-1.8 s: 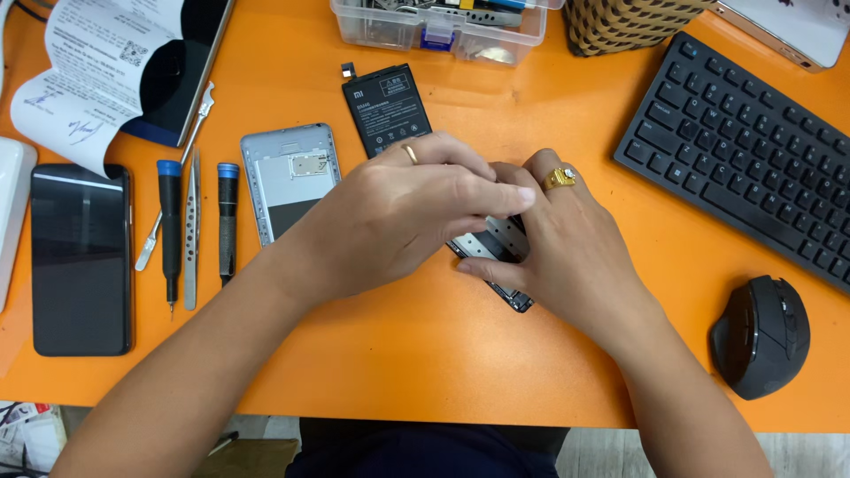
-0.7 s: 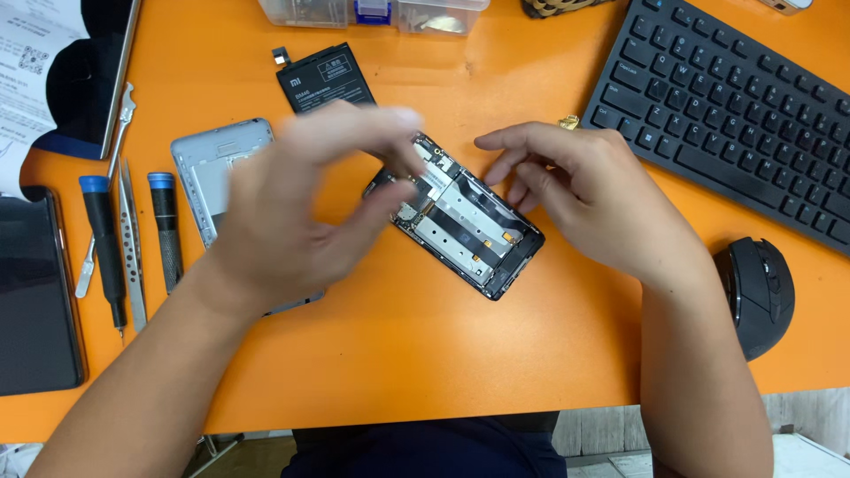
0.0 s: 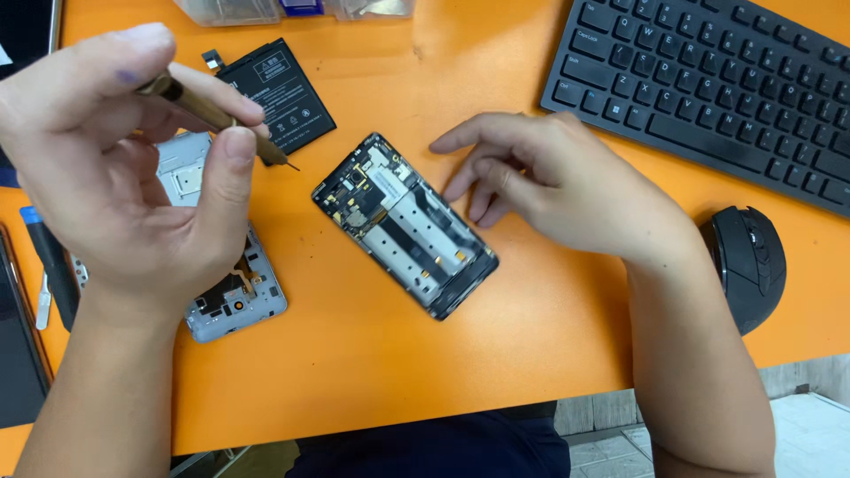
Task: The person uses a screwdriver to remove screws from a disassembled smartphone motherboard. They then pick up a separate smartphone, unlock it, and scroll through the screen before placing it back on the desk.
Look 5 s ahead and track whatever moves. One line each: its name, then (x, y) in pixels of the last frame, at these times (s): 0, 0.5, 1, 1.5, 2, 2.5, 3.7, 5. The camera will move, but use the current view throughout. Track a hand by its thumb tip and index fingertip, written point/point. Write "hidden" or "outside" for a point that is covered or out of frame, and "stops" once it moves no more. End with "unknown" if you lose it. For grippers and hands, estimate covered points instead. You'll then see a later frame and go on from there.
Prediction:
gold precision screwdriver: (219, 117) (49, 73) (108, 42) (119, 49) (111, 63) (131, 90) (111, 85) (150, 99)
disassembled smartphone with exposed motherboard: (405, 226) (397, 237) (405, 237) (405, 237) (399, 238) (403, 199) (414, 181) (413, 215)
left hand: (232, 114)/(147, 55) (112, 75)/outside (160, 69)/(93, 50) (164, 67)/(105, 52) (137, 75)/(124, 96) (170, 180)/(181, 161) (178, 168)/(173, 158) (206, 176)/(203, 183)
right hand: (486, 163)/(437, 163) (405, 226)/(394, 159) (436, 206)/(406, 156) (433, 194)/(411, 154) (373, 292)/(379, 157) (408, 248)/(374, 154) (421, 220)/(384, 156) (426, 255)/(379, 184)

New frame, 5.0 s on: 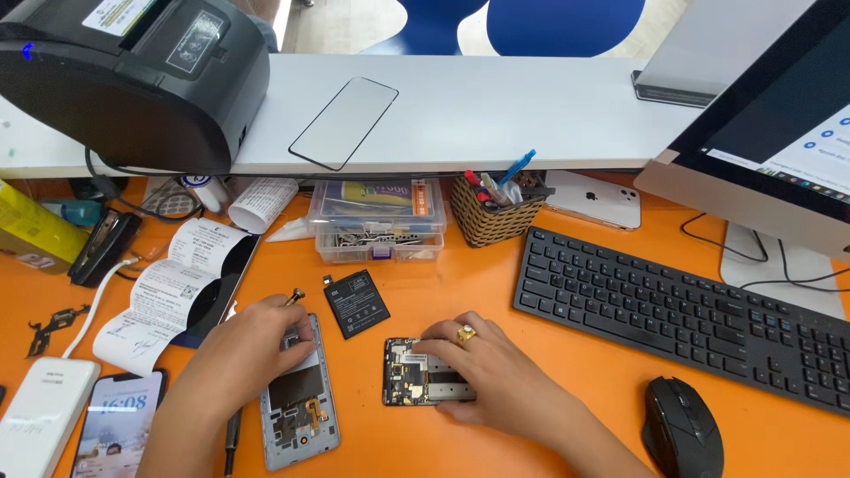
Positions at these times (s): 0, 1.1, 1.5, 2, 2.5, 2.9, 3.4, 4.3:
gold precision screwdriver: (292, 300) (271, 299) (290, 313) (359, 300) (386, 310) (388, 320) (384, 315) (380, 322)
left hand: (308, 344)/(303, 349) (265, 309)/(265, 306) (302, 359)/(292, 365) (380, 348)/(372, 350) (409, 357)/(409, 351) (407, 359)/(407, 352) (399, 362)/(395, 356) (392, 362)/(383, 365)
right hand: (442, 403)/(414, 350) (438, 415)/(416, 354) (442, 403)/(413, 350) (414, 374)/(409, 344) (413, 367)/(417, 373) (412, 365)/(424, 373) (414, 360)/(418, 368) (417, 365)/(416, 353)

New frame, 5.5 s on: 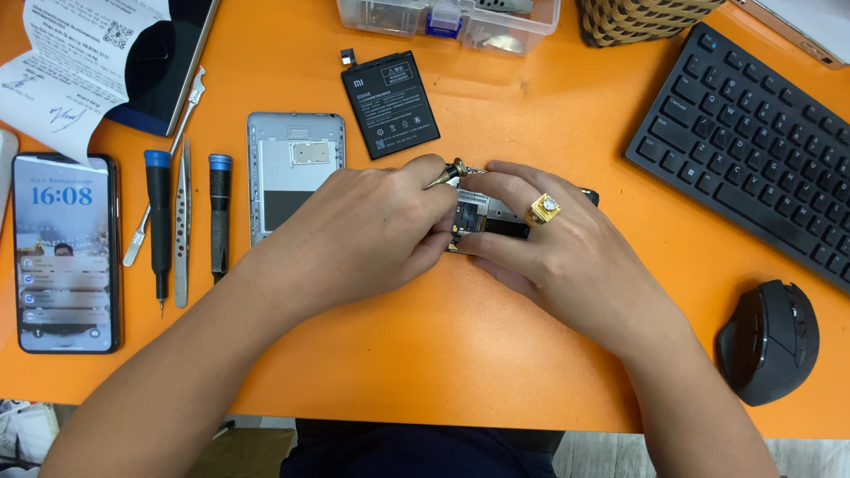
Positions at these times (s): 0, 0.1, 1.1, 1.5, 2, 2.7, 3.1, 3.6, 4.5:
gold precision screwdriver: (445, 175) (445, 176) (411, 117) (400, 103) (313, 9) (302, 38) (293, 29) (305, 50) (388, 101)
left hand: (443, 221)/(425, 223) (445, 222)/(428, 221) (425, 176)/(408, 171) (421, 167)/(407, 161) (344, 64)/(395, 66) (341, 68)/(303, 11) (335, 54)/outside (351, 52)/outside (414, 123)/(394, 24)
right hand: (467, 249)/(463, 244) (469, 248)/(465, 242) (477, 244)/(447, 242) (482, 240)/(444, 240) (470, 246)/(447, 241) (469, 241)/(451, 236) (470, 246)/(454, 239) (463, 253)/(449, 239) (455, 262)/(438, 239)

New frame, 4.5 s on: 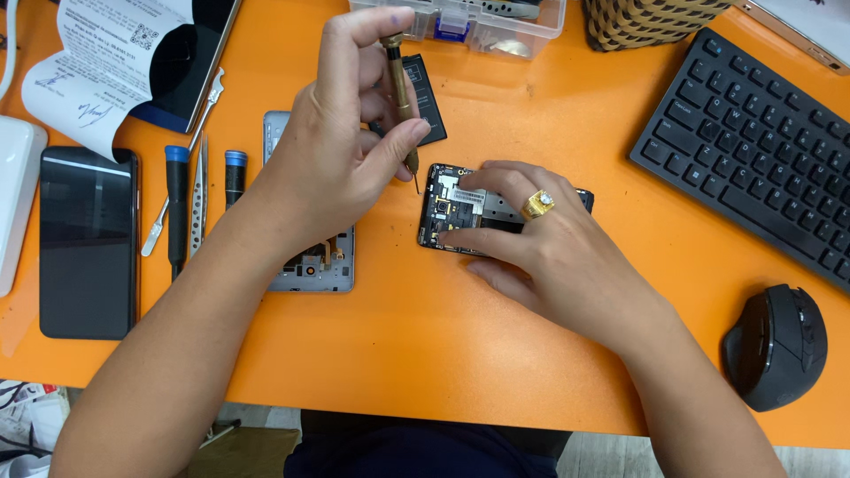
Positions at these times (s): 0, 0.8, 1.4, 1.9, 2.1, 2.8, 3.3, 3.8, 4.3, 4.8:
gold precision screwdriver: (401, 104) (465, 166) (496, 203) hidden hidden hidden hidden (474, 175) (452, 179) (453, 185)
left hand: (425, 125)/(408, 30) (482, 202)/(470, 125) (493, 221)/(511, 175) (497, 214)/(540, 216) (497, 216)/(550, 226) (504, 216)/(546, 217) (490, 220)/(541, 203) (469, 210)/(492, 133) (448, 210)/(477, 146) (449, 214)/(479, 157)
right hand: (462, 260)/(447, 238) (495, 194)/(514, 199) (491, 199)/(506, 195) (517, 194)/(505, 198) (518, 193)/(511, 202) (512, 190)/(509, 203) (506, 192)/(513, 202) (487, 203)/(503, 198) (452, 248)/(444, 250) (445, 244)/(439, 243)

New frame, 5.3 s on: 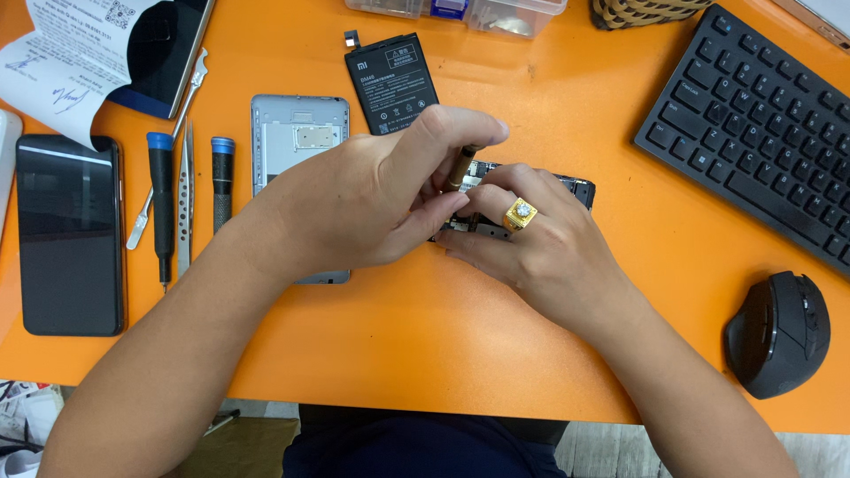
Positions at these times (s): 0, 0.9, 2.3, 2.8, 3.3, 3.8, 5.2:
gold precision screwdriver: (457, 171) hidden hidden hidden (444, 220) (460, 216) hidden
left hand: (450, 199)/(485, 140) (460, 212)/(493, 228) (476, 250)/(471, 236) (468, 238)/(475, 242) (476, 234)/(468, 229) (470, 226)/(479, 218) (443, 182)/(437, 192)
right hand: (447, 222)/(435, 230) (452, 232)/(469, 226) (451, 232)/(455, 227) (451, 233)/(454, 231) (447, 236)/(456, 221) (445, 237)/(459, 207) (474, 247)/(474, 253)

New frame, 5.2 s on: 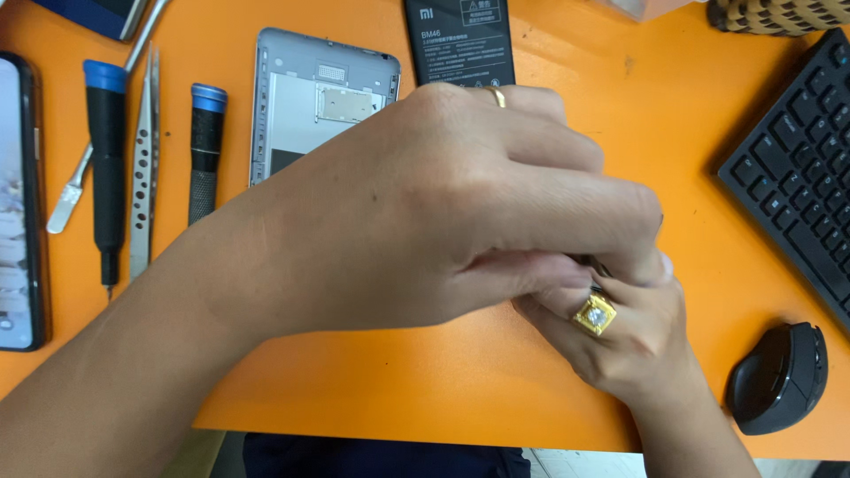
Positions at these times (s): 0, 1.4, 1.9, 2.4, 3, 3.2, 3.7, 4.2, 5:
gold precision screwdriver: hidden hidden hidden (587, 186) (669, 201) (679, 186) (645, 245) (638, 244) (600, 263)
disassembled smartphone with exposed motherboard: hidden (578, 239) (584, 247) (574, 266) (563, 258) (590, 267) (594, 265) (591, 265) (567, 245)
left hand: (576, 244)/(587, 271) (637, 361)/(651, 345) (621, 342)/(668, 344) (557, 231)/(678, 130) (576, 211)/(706, 32) (659, 254)/(794, 72) (610, 280)/(706, 170) (601, 272)/(707, 184) (577, 266)/(651, 243)
right hand: (528, 279)/(525, 285) (503, 281)/(520, 270) (512, 271)/(508, 263) (539, 299)/(531, 284) (555, 242)/(582, 245) (558, 253)/(588, 251) (544, 259)/(582, 269) (544, 258)/(581, 268) (526, 293)/(570, 196)

